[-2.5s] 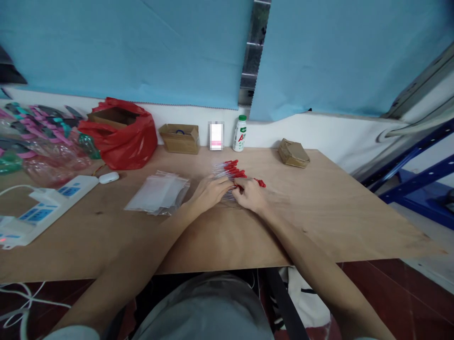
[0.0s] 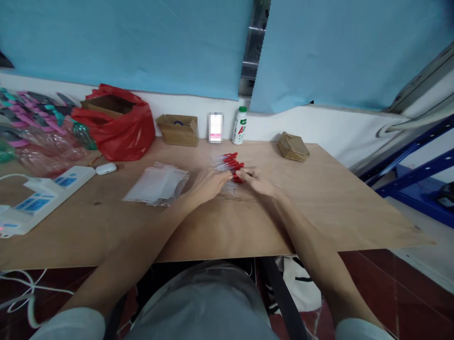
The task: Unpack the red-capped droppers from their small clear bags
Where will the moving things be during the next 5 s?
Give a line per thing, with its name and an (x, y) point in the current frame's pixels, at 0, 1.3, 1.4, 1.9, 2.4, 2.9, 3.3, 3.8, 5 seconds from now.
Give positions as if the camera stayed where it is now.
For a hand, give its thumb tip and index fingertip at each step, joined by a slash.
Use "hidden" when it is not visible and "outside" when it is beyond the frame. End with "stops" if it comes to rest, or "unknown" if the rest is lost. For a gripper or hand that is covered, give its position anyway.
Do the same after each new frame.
right hand: (236, 172)/(245, 182) (237, 176)/(233, 173) (236, 177)/(233, 174) (233, 183)/(234, 183) (235, 184)/(232, 185) (235, 182)/(234, 179) (234, 182)/(235, 183) stops

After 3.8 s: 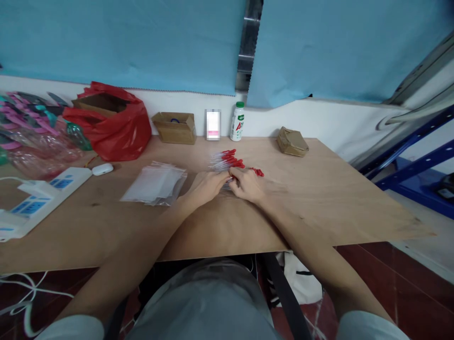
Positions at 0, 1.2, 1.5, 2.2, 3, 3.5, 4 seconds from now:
red-capped clear dropper: (230, 177) (230, 177) (230, 178) (228, 176) (231, 166) (228, 167) hidden
left hand: (227, 179)/(230, 180) (227, 180)/(229, 181) (227, 180)/(228, 183) (225, 179)/(225, 179) (229, 170)/(227, 176) (228, 168)/(227, 179) (227, 176)/(226, 178)
right hand: (234, 181)/(232, 182) (234, 182)/(232, 183) (234, 183)/(232, 184) (230, 178)/(230, 183) (234, 165)/(238, 175) (234, 164)/(235, 174) (233, 177)/(232, 180)

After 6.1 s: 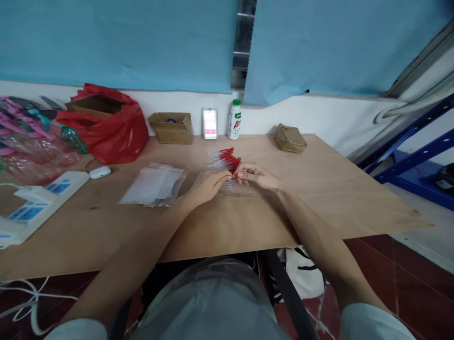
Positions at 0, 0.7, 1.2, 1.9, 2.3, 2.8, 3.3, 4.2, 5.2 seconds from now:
left hand: (229, 177)/(231, 181) (225, 180)/(226, 180) (226, 185)/(227, 186) (227, 188)/(227, 188) (228, 189)/(228, 186) (223, 174)/(225, 168) (224, 178)/(226, 177) (224, 176)/(227, 178) (225, 180)/(227, 180)
right hand: (238, 174)/(238, 179) (258, 161)/(257, 157) (257, 161)/(256, 165) (242, 166)/(238, 163) (244, 164)/(240, 162) (236, 171)/(234, 169) (230, 177)/(229, 177) (231, 175)/(231, 180) (230, 181)/(229, 183)

